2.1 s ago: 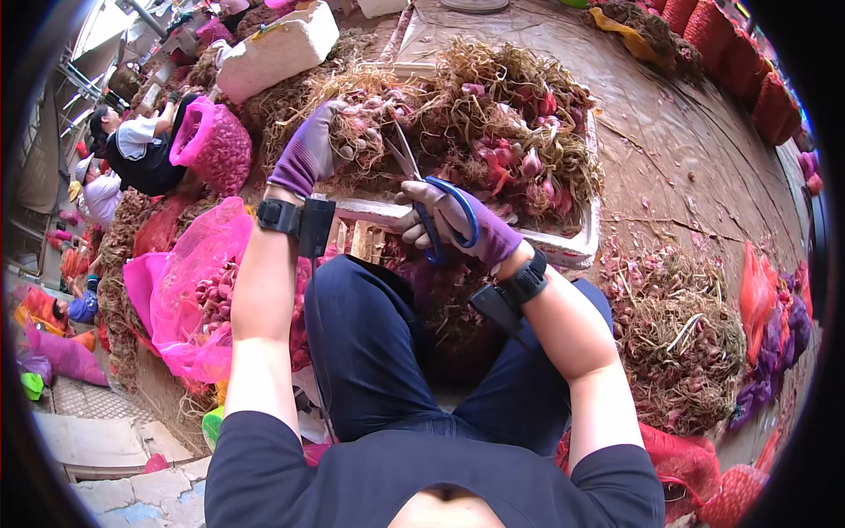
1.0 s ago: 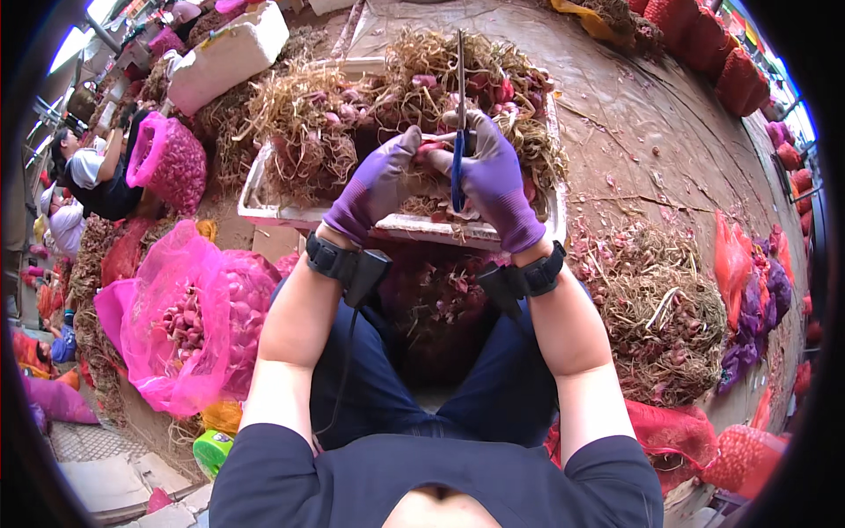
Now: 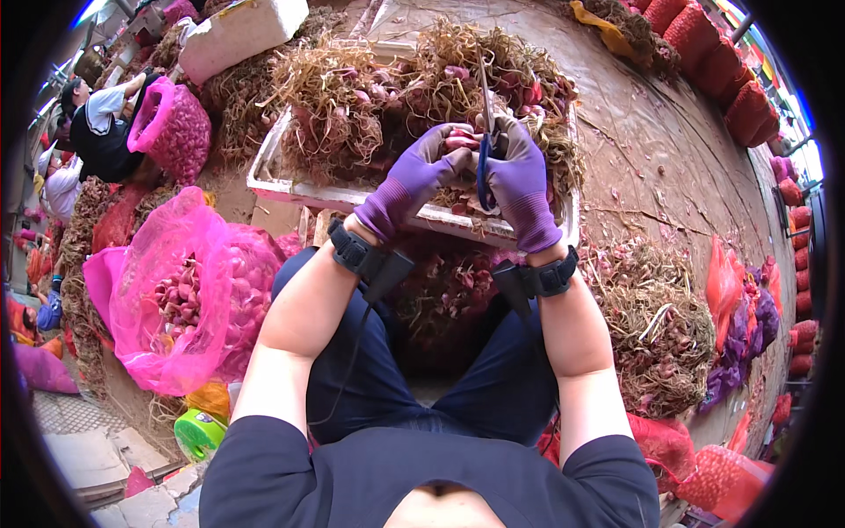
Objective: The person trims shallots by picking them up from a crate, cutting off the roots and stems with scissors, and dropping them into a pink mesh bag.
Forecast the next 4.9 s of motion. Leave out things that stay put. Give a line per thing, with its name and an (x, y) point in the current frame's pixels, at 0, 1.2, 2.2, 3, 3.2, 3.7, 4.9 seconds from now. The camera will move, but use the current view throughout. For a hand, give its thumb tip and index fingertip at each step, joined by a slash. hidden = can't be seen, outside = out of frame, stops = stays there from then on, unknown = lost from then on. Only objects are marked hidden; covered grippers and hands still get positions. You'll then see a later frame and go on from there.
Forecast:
blue-handled scissors: (486, 135) (501, 130) (510, 131) (521, 131) (528, 135) (486, 131) (449, 156)
red shallot cluster: (461, 140) (465, 141) (468, 140) (457, 139) (470, 129) (396, 93) (394, 110)
left hand: (466, 148)/(476, 133) (448, 134)/(461, 135) (457, 140)/(461, 119) (429, 115)/(458, 135) (461, 130)/(494, 153) (405, 110)/(404, 92) (380, 94)/(402, 100)
right hand: (468, 150)/(478, 121) (479, 129)/(483, 122) (479, 142)/(495, 116) (484, 138)/(504, 116) (494, 138)/(521, 114) (451, 160)/(490, 127) (419, 186)/(449, 149)

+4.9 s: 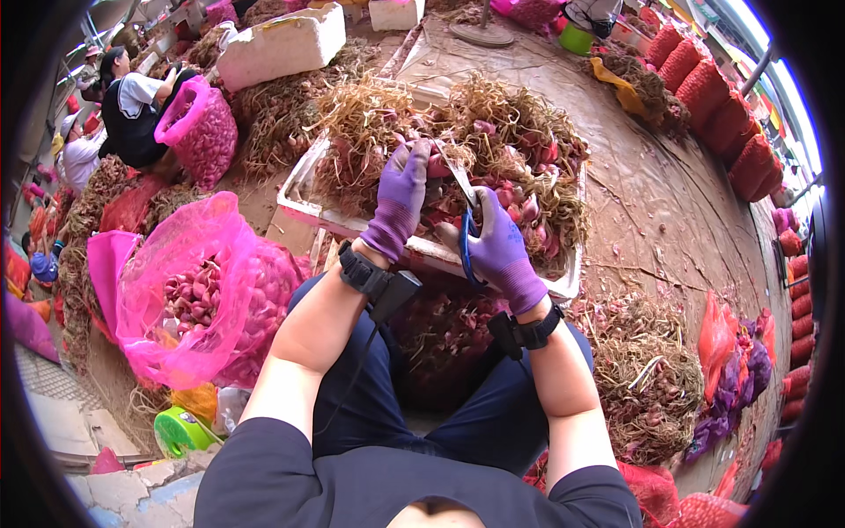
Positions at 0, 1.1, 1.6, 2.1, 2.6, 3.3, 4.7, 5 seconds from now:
blue-handled scissors: (471, 205) (466, 208) (488, 204) (479, 204) (480, 210) (519, 188) (539, 181) (511, 185)
red shallot cluster: (428, 156) (438, 163) (461, 179) (428, 163) (438, 172) (483, 179) (454, 178) (451, 183)
left hand: (418, 139)/(435, 148) (432, 146)/(440, 147) (462, 163)/(464, 155) (411, 147)/(432, 149) (431, 147)/(446, 150) (474, 181)/(483, 157) (456, 170)/(465, 169) (450, 163)/(456, 181)
right hand: (441, 228)/(471, 198) (449, 217)/(470, 218) (461, 209)/(484, 213) (451, 228)/(479, 191) (453, 219)/(479, 214) (488, 191)/(494, 177) (508, 183)/(507, 178) (480, 195)/(494, 183)

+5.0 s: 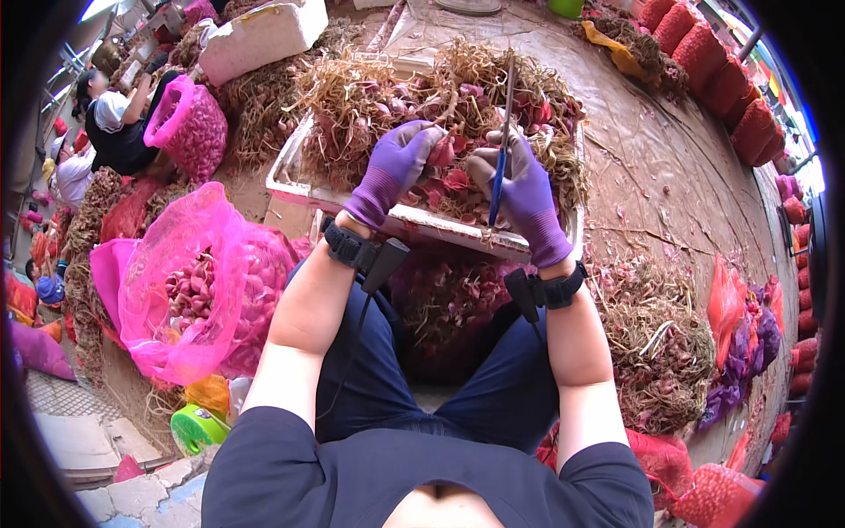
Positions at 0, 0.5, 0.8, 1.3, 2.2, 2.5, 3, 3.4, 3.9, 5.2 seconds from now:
blue-handled scissors: (503, 145) (502, 157) (479, 167) (478, 163) (477, 166) (501, 156) (488, 167) (479, 172) (410, 153) (381, 166)
red shallot cluster: (440, 148) (429, 138) (427, 136) (425, 129) (422, 123) (271, 147) hidden hidden hidden hidden
left hand: (437, 127)/(446, 145) (438, 132)/(439, 133) (438, 133)/(441, 128) (441, 128)/(435, 119) (429, 123)/(428, 119) (281, 146)/(279, 136) (247, 191)/(239, 169) (383, 122)/(367, 104) (355, 105)/(368, 100) (343, 120)/(348, 113)
right hand: (471, 158)/(486, 145) (468, 169)/(489, 171) (451, 184)/(485, 163) (444, 185)/(482, 164) (449, 179)/(477, 163) (466, 165)/(494, 146) (457, 170)/(478, 160) (455, 176)/(456, 172) (396, 147)/(384, 172) (372, 145)/(364, 181)

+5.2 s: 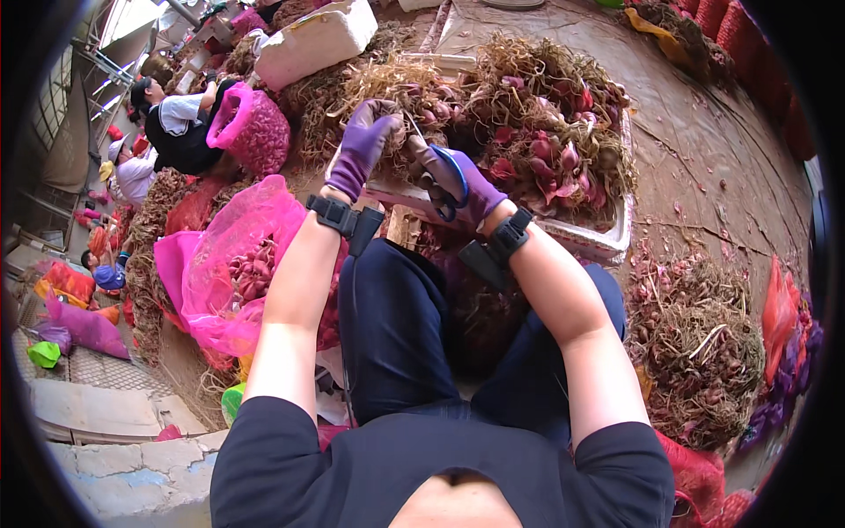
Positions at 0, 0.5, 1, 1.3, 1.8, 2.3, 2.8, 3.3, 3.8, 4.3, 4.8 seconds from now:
blue-handled scissors: (428, 158) (444, 155) (561, 137) (543, 139) (561, 134) (551, 140) (562, 133) (569, 131) (547, 128) (566, 141) (566, 130)
red shallot cluster: (395, 129) (382, 114) (520, 140) (507, 144) (504, 140) (505, 148) (509, 147) (514, 145) (510, 148) (519, 152) (507, 141)
left hand: (391, 118)/(396, 111) (366, 114)/(378, 89) (511, 150)/(519, 129) (501, 142)/(505, 137) (485, 137)/(496, 133) (497, 139)/(500, 140) (494, 146)/(505, 146) (515, 155)/(524, 147) (510, 153)/(518, 152) (520, 169)/(526, 150) (506, 153)/(516, 138)
right hand: (417, 139)/(413, 173) (451, 143)/(432, 180) (528, 148)/(540, 123) (514, 144)/(526, 130) (529, 142)/(540, 127) (518, 153)/(532, 129) (531, 142)/(539, 122) (535, 140)/(545, 122) (524, 153)/(529, 125) (540, 148)/(543, 133) (532, 137)/(545, 121)

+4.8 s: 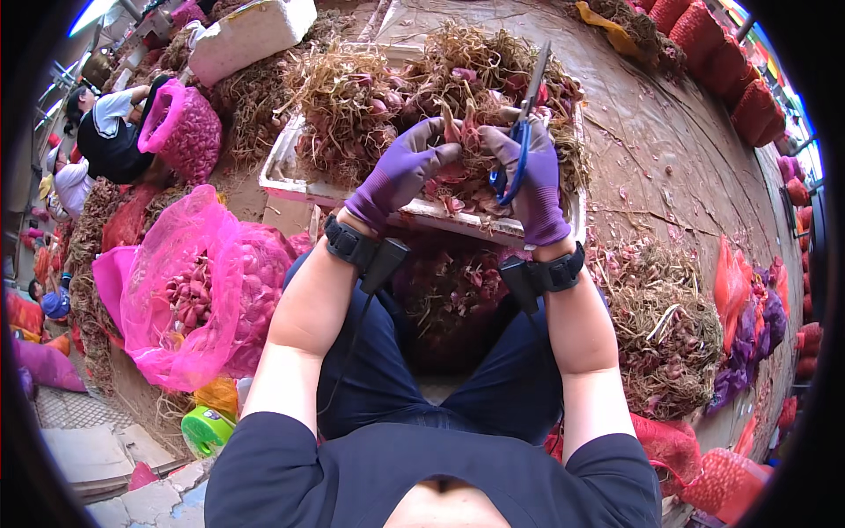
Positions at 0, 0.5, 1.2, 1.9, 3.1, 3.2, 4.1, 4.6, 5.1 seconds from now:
blue-handled scissors: (523, 124) (476, 135) (486, 130) (510, 126) (496, 132) (503, 129) (548, 126) (585, 108) (457, 146)
red shallot cluster: (458, 136) (441, 135) (458, 138) (445, 147) (454, 138) (453, 130) (449, 135) (421, 101) (392, 96)
left hand: (458, 149)/(468, 132) (442, 136)/(454, 129) (442, 141)/(451, 133) (447, 156)/(464, 143) (434, 128)/(449, 123) (437, 127)/(451, 118) (440, 133)/(442, 100) (409, 104)/(414, 90) (381, 104)/(383, 91)
right hand: (486, 132)/(499, 113) (457, 150)/(471, 123) (454, 149)/(478, 122) (480, 148)/(479, 117) (471, 147)/(481, 123) (472, 142)/(483, 120) (526, 117)/(526, 109) (558, 102)/(556, 97) (430, 183)/(463, 142)

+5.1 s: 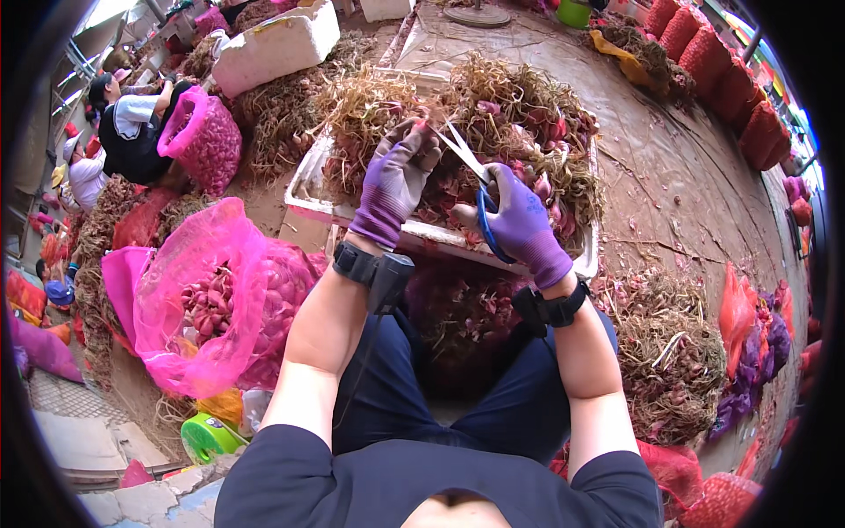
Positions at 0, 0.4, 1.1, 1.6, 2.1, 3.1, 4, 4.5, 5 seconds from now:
blue-handled scissors: (482, 178) (492, 181) (510, 167) (508, 167) (531, 168) (508, 169) (507, 169) (540, 165) (526, 165)
red shallot cluster: (422, 127) (450, 145) (468, 175) (477, 175) (483, 172) (475, 181) (473, 170) (480, 170) (480, 175)
left hand: (413, 133)/(414, 121) (446, 149)/(445, 131) (463, 160)/(467, 156) (476, 178)/(478, 161) (463, 171)/(472, 147) (460, 171)/(459, 170) (473, 174)/(484, 174) (462, 161)/(482, 152) (462, 161)/(481, 157)
right hand: (455, 212)/(488, 175) (466, 194)/(493, 178) (480, 179)/(495, 157) (491, 179)/(500, 159) (505, 180)/(508, 163) (490, 184)/(500, 161) (486, 179)/(503, 156) (513, 170)/(525, 156) (497, 171)/(507, 152)

